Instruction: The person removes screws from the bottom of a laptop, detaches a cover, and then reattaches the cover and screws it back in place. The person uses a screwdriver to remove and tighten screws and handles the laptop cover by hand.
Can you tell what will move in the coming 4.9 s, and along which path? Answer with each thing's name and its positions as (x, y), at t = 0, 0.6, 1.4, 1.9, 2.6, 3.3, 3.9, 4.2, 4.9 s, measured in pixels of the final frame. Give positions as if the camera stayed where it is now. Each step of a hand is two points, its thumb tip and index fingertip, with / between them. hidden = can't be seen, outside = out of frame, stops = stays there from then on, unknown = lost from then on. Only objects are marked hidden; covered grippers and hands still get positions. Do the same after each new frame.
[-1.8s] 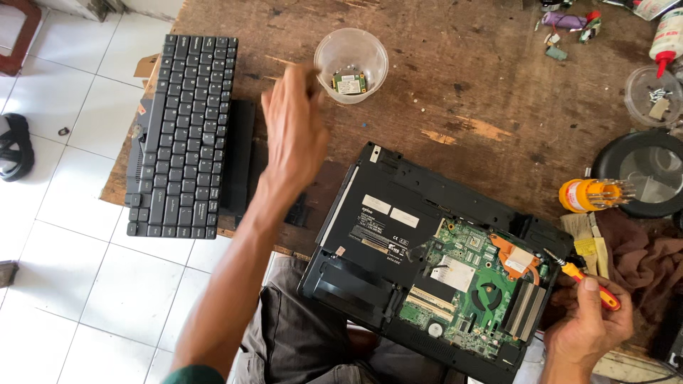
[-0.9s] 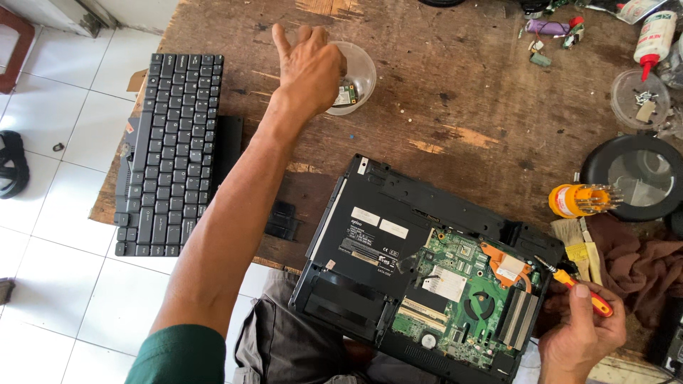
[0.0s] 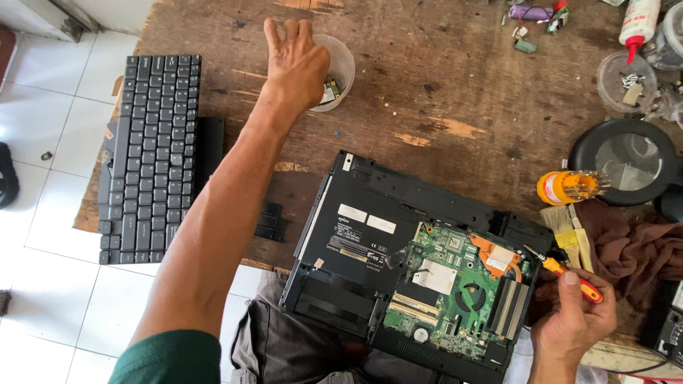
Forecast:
red and yellow screwdriver: (567, 275) (566, 275) (565, 274) (450, 259) (408, 239) (416, 292) (412, 298) (415, 298) (459, 309)
left hand: (306, 84)/(311, 75) (303, 84)/(305, 71) (348, 227)/(348, 226) (339, 252)/(338, 233) (351, 262)/(342, 241) (379, 276)/(371, 273) (377, 273)/(374, 279) (381, 275)/(375, 276) (404, 303)/(402, 287)
right hand: (569, 276)/(575, 276) (569, 274)/(578, 275) (569, 275)/(576, 276) (439, 251)/(454, 233) (399, 235)/(412, 216) (405, 290)/(423, 269) (404, 297)/(413, 281) (406, 293)/(420, 279) (453, 306)/(461, 295)

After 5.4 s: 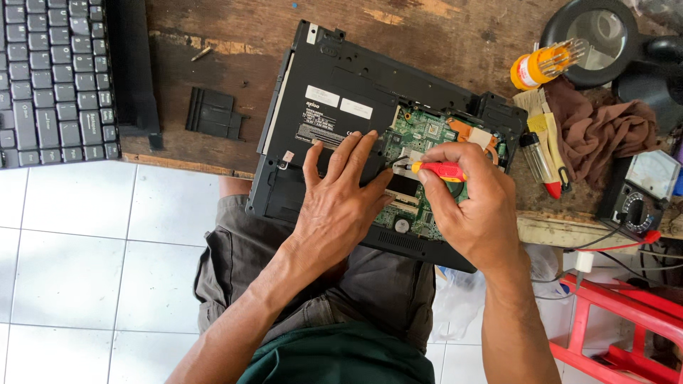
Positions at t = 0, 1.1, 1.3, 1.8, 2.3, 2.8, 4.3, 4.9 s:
red and yellow screwdriver: (433, 170) (418, 164) (423, 162) (425, 163) (427, 163) (428, 166) (497, 159) (537, 173)
left hand: (391, 196)/(388, 175) (389, 193)/(388, 173) (391, 193)/(388, 174) (388, 194)/(387, 173) (389, 195)/(389, 173) (389, 195)/(394, 170) (387, 199)/(388, 175) (411, 179)/(411, 149)
right hand: (425, 168)/(430, 153) (392, 165)/(417, 155) (411, 158)/(415, 152) (397, 155)/(421, 144) (399, 164)/(444, 163) (406, 161)/(440, 171) (493, 148)/(504, 139) (528, 158)/(528, 160)

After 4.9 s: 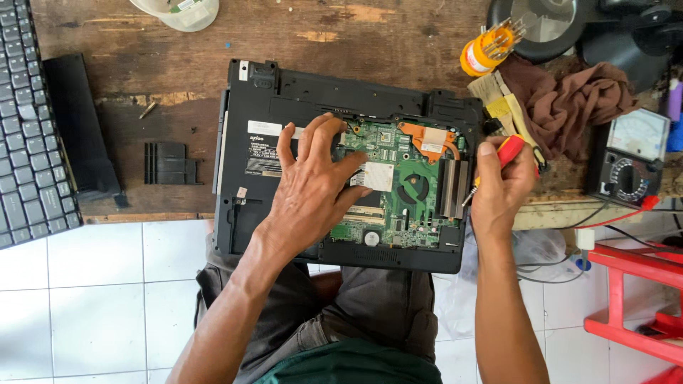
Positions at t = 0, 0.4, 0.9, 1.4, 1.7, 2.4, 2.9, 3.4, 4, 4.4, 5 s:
left hand: (369, 190)/(361, 161) (364, 180)/(361, 159) (355, 179)/(356, 176) (337, 171)/(341, 170) (338, 172)/(339, 169) (349, 167)/(345, 166) (355, 165)/(346, 166) (356, 168)/(351, 168) (354, 173)/(358, 166) (353, 153)/(362, 146) (359, 138)/(362, 144)

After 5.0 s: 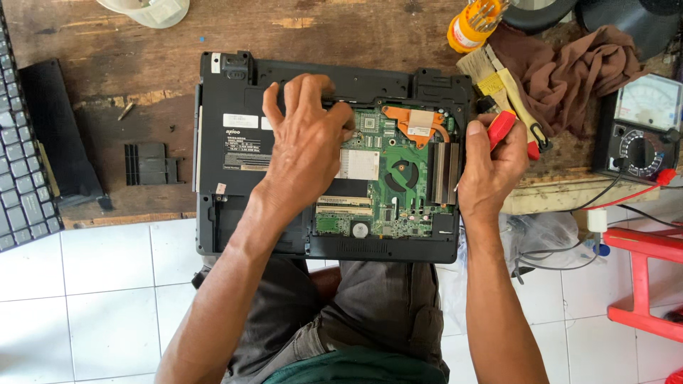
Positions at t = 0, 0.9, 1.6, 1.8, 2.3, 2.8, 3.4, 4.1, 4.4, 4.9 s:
black laptop with exposed motherboard: (334, 159) (333, 159) (333, 159) (334, 159) (330, 158) (333, 158) (335, 159) (334, 163) (347, 160) (336, 132)
red and yellow screwdriver: (495, 133) (495, 132) (497, 132) (497, 132) (495, 133) (497, 132) (488, 107) (397, 77) (448, 117) (451, 139)
left hand: (340, 125)/(342, 131) (327, 127)/(321, 134) (324, 136)/(324, 109) (334, 139)/(335, 105) (381, 129)/(387, 120) (378, 159)/(385, 133) (313, 286)/(316, 263) (285, 245)/(297, 239) (249, 192)/(261, 180) (265, 138)/(229, 116)
right hand: (479, 126)/(481, 127) (478, 124)/(483, 121) (479, 125)/(484, 122) (479, 125)/(480, 126) (479, 126)/(480, 125) (479, 125)/(481, 125) (466, 102)/(472, 90) (383, 89)/(393, 88) (429, 129)/(436, 116) (430, 133)/(437, 131)

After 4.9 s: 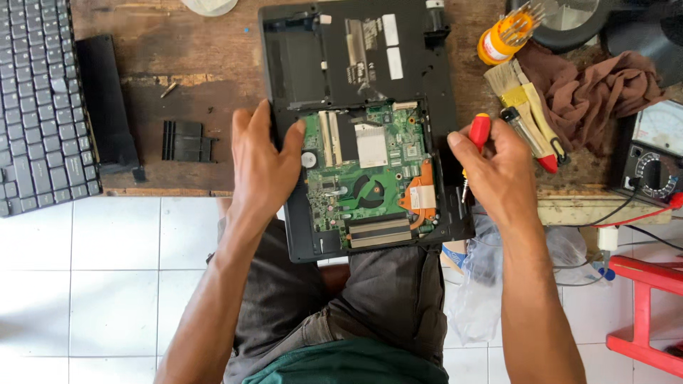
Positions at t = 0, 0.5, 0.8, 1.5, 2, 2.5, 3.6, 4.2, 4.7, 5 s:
black laptop with exposed motherboard: (365, 128) (367, 128) (372, 126) (372, 125) (373, 122) (372, 124) (375, 119) stops
red and yellow screwdriver: (475, 144) (539, 135) (495, 119) (489, 118) stops
left hand: (299, 126)/(266, 103) (300, 143)/(271, 108) (298, 129)/(269, 98) (271, 125)/(260, 92) (266, 123)/(268, 96) (305, 131)/(285, 99) (312, 137)/(286, 88) (311, 135)/(285, 94) (210, 150)/(171, 119) (216, 150)/(175, 121)
right hand: (455, 137)/(461, 136) (527, 117)/(532, 120) (477, 114)/(488, 111) (477, 114)/(486, 112) (478, 113)/(487, 115) (480, 112)/(487, 112) (479, 115)/(486, 118) (479, 118)/(489, 125) (480, 117)/(491, 127) (478, 119)/(486, 124)

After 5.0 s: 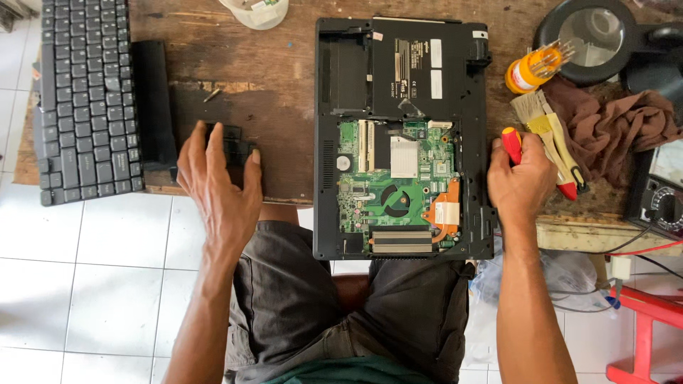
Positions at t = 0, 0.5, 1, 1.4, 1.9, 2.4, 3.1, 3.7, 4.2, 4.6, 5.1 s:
black laptop with exposed motherboard: (402, 137) (401, 134) (402, 130) (418, 132) (416, 135) (419, 129) (416, 140) stops
red and yellow screwdriver: (512, 146) (532, 148) (511, 260) (578, 270) (533, 255) (541, 257) (555, 275) (418, 317) (423, 296) (420, 287) (417, 283)
small black plastic cover: (234, 144) (234, 144) (234, 144) (234, 144) (234, 144) (234, 144) (253, 179) (375, 292) (384, 280) (383, 275) (381, 271)
left hand: (253, 156)/(219, 126) (318, 249)/(300, 206) (335, 264)/(311, 212) (327, 265)/(307, 206) (353, 266)/(329, 213) (257, 188)/(248, 159) (255, 206)/(257, 182) (364, 285)/(365, 264) (345, 268)/(338, 239) (350, 255)/(338, 212) (352, 253)/(338, 208)
right hand: (501, 142)/(509, 148) (516, 140)/(518, 141) (495, 244)/(489, 249) (563, 242)/(560, 220) (516, 241)/(519, 224) (517, 239)/(520, 243) (529, 257)/(535, 249) (388, 309)/(384, 291) (395, 289)/(408, 307) (391, 280)/(404, 297) (387, 276)/(397, 286)

